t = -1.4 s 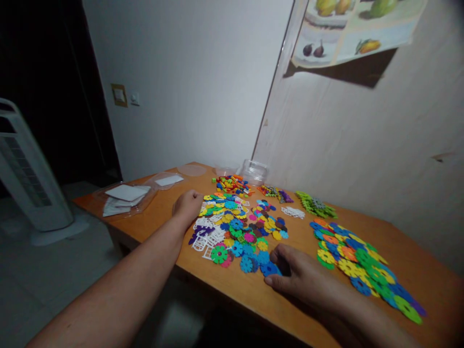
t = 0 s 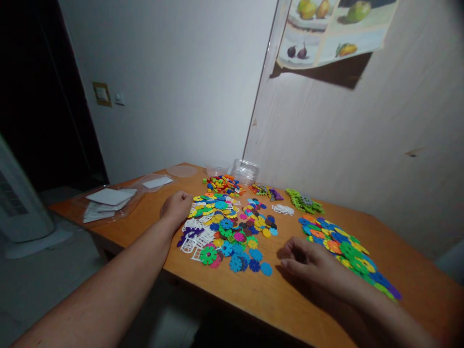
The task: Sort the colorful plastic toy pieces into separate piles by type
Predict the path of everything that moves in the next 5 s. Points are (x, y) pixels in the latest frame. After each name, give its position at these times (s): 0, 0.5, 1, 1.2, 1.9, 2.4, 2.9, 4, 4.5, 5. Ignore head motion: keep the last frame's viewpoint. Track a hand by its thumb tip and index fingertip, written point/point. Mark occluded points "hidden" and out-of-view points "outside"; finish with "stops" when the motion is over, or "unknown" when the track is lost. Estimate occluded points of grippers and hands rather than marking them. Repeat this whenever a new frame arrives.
small light blue flower disc: (266, 269) (267, 265) (254, 254) stops
small yellow flower disc: (252, 243) (252, 243) (252, 243) (252, 243) (253, 247) (267, 237) hidden hidden hidden hidden
green flower disc: hidden hidden hidden hidden (251, 242) (251, 242) (261, 245) (264, 245) hidden hidden
right hand: (286, 264)/(290, 263) (271, 267)/(273, 260) (257, 256)/(265, 254) (256, 258)/(265, 254) (255, 248)/(262, 247) (264, 228)/(265, 228) (271, 242)/(269, 246) (267, 250)/(270, 243) unknown

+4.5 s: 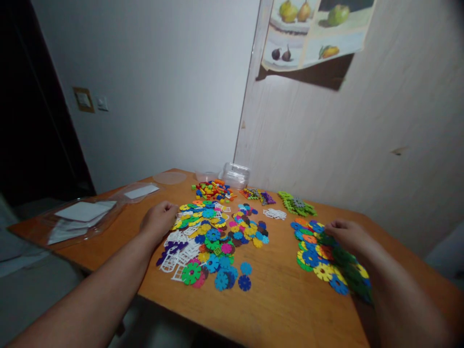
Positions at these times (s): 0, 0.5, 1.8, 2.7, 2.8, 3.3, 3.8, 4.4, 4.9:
small light blue flower disc: (246, 269) (246, 269) (249, 251) hidden hidden hidden hidden hidden hidden
small dark blue flower disc: (244, 282) (244, 282) (244, 282) (244, 282) (244, 282) (246, 249) hidden hidden hidden
large light blue flower disc: (222, 280) (222, 280) (222, 280) (222, 280) (222, 280) (222, 280) (224, 277) (253, 237) hidden

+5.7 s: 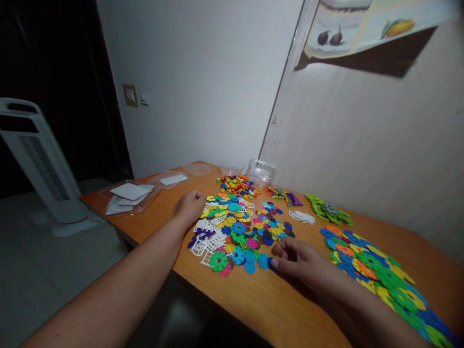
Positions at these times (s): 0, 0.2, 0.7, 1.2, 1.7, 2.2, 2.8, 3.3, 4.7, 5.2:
small dark blue flower disc: (270, 262) (274, 263) (268, 237) (268, 237) (268, 237) (268, 237) hidden hidden hidden hidden
large green flower disc: hidden hidden hidden hidden hidden hidden hidden (250, 242) (255, 244) (297, 241)
right hand: (273, 266)/(278, 262) (273, 270)/(282, 266) (266, 263)/(271, 259) (268, 264)/(273, 260) (282, 238)/(285, 241) (273, 270)/(276, 262) (262, 247)/(257, 240) (263, 248)/(263, 254) (256, 252)/(260, 251) (305, 242)/(309, 255)

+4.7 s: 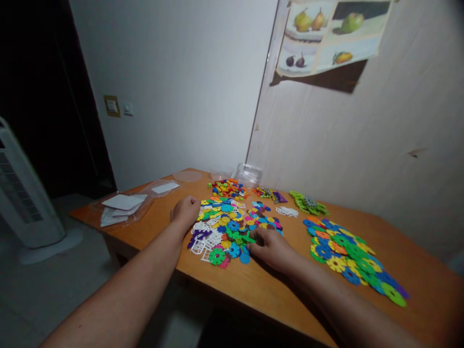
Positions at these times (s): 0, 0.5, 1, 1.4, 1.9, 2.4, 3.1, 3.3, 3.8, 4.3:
large green flower disc: (249, 239) (284, 232) hidden hidden hidden hidden hidden hidden hidden hidden
large green flower disc: hidden (247, 242) (247, 242) (247, 242) (246, 239) (262, 233) hidden hidden hidden hidden
large light blue flower disc: hidden hidden hidden hidden hidden (249, 248) (249, 248) (249, 248) (248, 248) (264, 229)
right hand: (250, 246)/(254, 245) (290, 232)/(295, 243) unknown

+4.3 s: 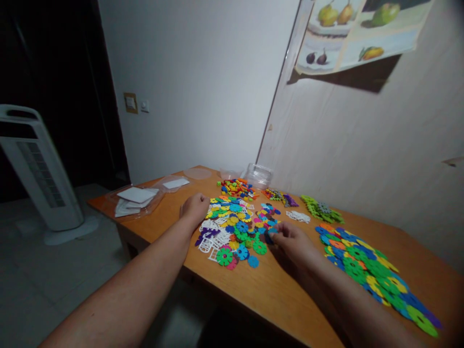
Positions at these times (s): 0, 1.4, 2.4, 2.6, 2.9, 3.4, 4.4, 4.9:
large green flower disc: (260, 247) (362, 242) hidden hidden hidden hidden hidden hidden
right hand: (270, 236)/(274, 237) (366, 234)/(368, 234) (252, 234)/(249, 230) (254, 234)/(250, 232) (257, 226)/(258, 233) (259, 227)/(257, 224) (256, 231)/(253, 234) unknown

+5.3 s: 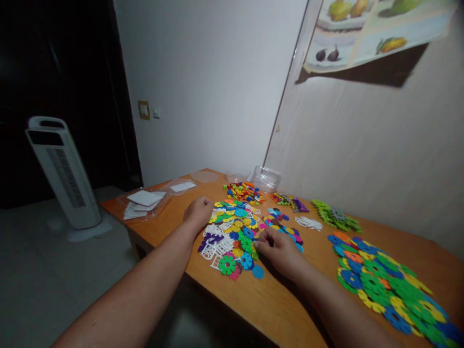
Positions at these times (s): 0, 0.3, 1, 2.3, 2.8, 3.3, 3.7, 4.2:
small yellow flower disc: (257, 244) (274, 223) hidden hidden hidden hidden hidden hidden
small toy connector piece: hidden hidden hidden hidden hidden hidden (229, 199) (253, 201)
right hand: (257, 242)/(262, 247) (278, 223)/(279, 229) (276, 239)/(272, 235) (251, 198)/(253, 196) (248, 203)/(244, 202) (238, 202)/(235, 201) (232, 202)/(227, 199) (257, 203)/(253, 205)

